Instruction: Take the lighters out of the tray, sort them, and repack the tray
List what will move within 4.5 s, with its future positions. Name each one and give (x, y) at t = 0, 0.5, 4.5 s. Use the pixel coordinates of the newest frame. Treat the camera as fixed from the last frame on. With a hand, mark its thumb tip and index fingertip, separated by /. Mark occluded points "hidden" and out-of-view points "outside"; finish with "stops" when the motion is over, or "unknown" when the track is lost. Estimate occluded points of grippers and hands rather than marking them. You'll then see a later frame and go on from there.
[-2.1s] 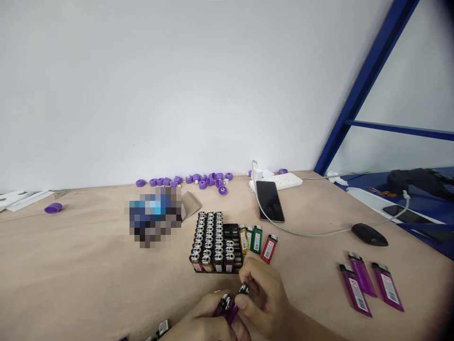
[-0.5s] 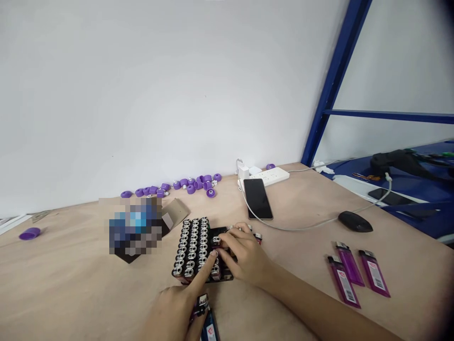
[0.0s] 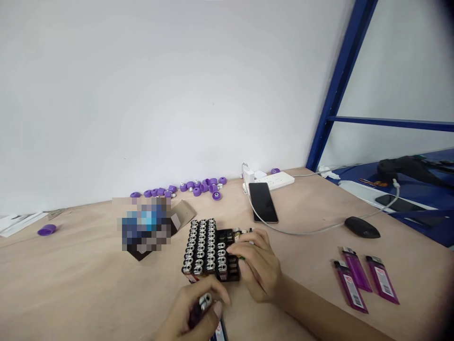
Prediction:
purple lighter: (234, 241) (222, 248) hidden
purple lighter: (201, 309) (201, 327) hidden
purple lighter: (350, 286) (350, 286) (222, 320)
purple lighter: (357, 270) (357, 270) (244, 291)
left hand: (220, 303)/(228, 298) (222, 314)/(230, 300) (229, 319)/(244, 303)
right hand: (243, 263)/(231, 257) (234, 236)/(234, 241) (251, 261)/(246, 261)

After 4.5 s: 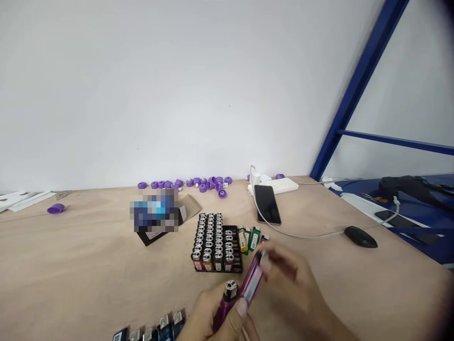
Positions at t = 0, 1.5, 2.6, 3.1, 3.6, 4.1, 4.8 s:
purple lighter: (226, 305) (217, 285) (216, 281) (238, 212) (229, 225) hidden hidden
purple lighter: (252, 278) (229, 230) hidden hidden hidden hidden hidden
purple lighter: hidden (300, 271) (300, 271) (300, 271) (300, 271) (300, 271) (289, 246)
left hand: (238, 299)/(250, 289) (195, 281)/(230, 245) (235, 310)/(238, 275) (221, 263)/(220, 226) (226, 261)/(234, 232) (225, 263)/(235, 234) (223, 262)/(236, 235)
right hand: (261, 251)/(255, 252) (234, 225)/(231, 229) (209, 282)/(221, 274) (238, 205)/(240, 204) (231, 222)/(230, 221) unknown

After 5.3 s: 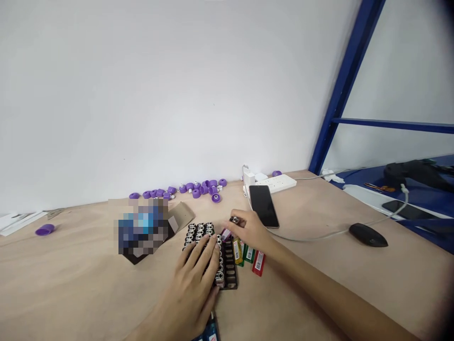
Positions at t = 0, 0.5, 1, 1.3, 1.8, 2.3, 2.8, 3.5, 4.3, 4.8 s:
purple lighter: (230, 228) (223, 228) (222, 233) (220, 234) (217, 235) hidden hidden hidden hidden hidden
blue lighter: hidden hidden hidden hidden hidden outside outside outside outside (296, 272)
blue lighter: hidden hidden hidden hidden hidden outside outside outside outside (243, 333)
blue lighter: hidden hidden hidden hidden hidden outside outside outside outside (257, 331)
blue lighter: hidden hidden hidden hidden hidden outside outside outside (269, 331) (269, 331)
blue lighter: outside outside outside outside outside outside outside outside (283, 328) (283, 328)
blue lighter: (214, 340) (214, 340) (214, 340) (214, 340) (214, 340) (214, 340) (236, 332) (267, 321) (300, 330) (300, 330)
left hand: (215, 280)/(225, 249) (215, 280)/(225, 247) (215, 280)/(225, 247) (215, 280)/(224, 247) (204, 285)/(208, 240) outside outside outside/(200, 334) outside outside/(228, 335)
right hand: (225, 221)/(240, 228) (223, 231)/(225, 232) (229, 235)/(223, 239) (229, 237)/(225, 243) (240, 221)/(235, 224) outside/(210, 336) outside outside/(202, 339) outside/(222, 324) (278, 258)/(287, 280)

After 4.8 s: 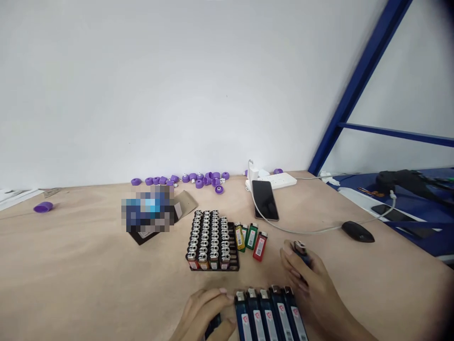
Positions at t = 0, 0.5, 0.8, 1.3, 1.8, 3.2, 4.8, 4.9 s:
blue lighter: (302, 254) (267, 226) (250, 246) (235, 260) stops
blue lighter: (243, 318) (243, 318) (243, 318) (243, 318) (243, 318) (218, 293) stops
blue lighter: (256, 317) (256, 317) (256, 317) (256, 317) (256, 317) (234, 284) (235, 248) (235, 248)
left hand: (220, 322)/(232, 307) (213, 287)/(226, 271) (225, 264)/(232, 239) (220, 268)/(229, 241) (219, 269)/(230, 242) (234, 295)/(247, 266) (210, 276)/(231, 254) (207, 277)/(231, 253)
right hand: (281, 244)/(286, 264) (261, 217)/(259, 226) (243, 240)/(243, 246) (239, 263)/(235, 264) (258, 286)/(245, 267) (234, 285)/(228, 273) (240, 247)/(240, 257) (242, 247)/(242, 260)

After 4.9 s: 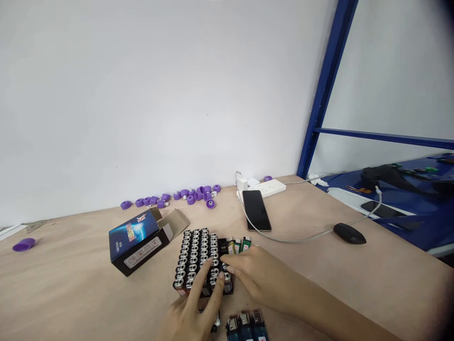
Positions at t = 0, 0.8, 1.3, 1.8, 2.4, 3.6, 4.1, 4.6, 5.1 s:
blue lighter: (213, 320) (206, 337) (232, 255) (226, 259) (222, 265) hidden hidden hidden hidden
blue lighter: (233, 329) (233, 329) (233, 329) (233, 329) (233, 329) hidden hidden hidden (219, 334)
blue lighter: (245, 327) (245, 327) (245, 327) (245, 327) (245, 327) (214, 337) outside (225, 332) (225, 308)
blue lighter: (259, 327) (259, 327) (259, 327) (259, 327) (259, 327) outside outside outside (234, 250)
right hand: (232, 266)/(233, 281) (210, 339)/(202, 322) (234, 238)/(234, 243) (237, 262)/(226, 267) outside/(232, 314) (224, 314)/(231, 330) (219, 329)/outside (230, 316)/(226, 311) (229, 245)/(235, 253)

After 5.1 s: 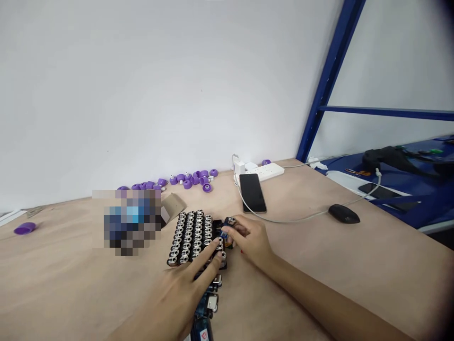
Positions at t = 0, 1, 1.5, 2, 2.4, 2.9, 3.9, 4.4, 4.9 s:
blue lighter: (209, 305) (206, 309) (209, 307) (211, 305) (213, 304) (210, 296) (188, 312) (188, 320) (213, 256)
blue lighter: (215, 282) (213, 284) (216, 312) (240, 253) (224, 227) (220, 226) hidden hidden hidden
left hand: (185, 292)/(225, 254) (193, 297)/(225, 257) unknown
right hand: (223, 226)/(228, 233) (236, 238)/(220, 231) (210, 303)/(207, 311) (247, 231)/(238, 238) (222, 217)/(220, 219) (220, 228)/(216, 230) (214, 256)/(200, 239) (192, 318)/(170, 316) (209, 234)/(202, 235)

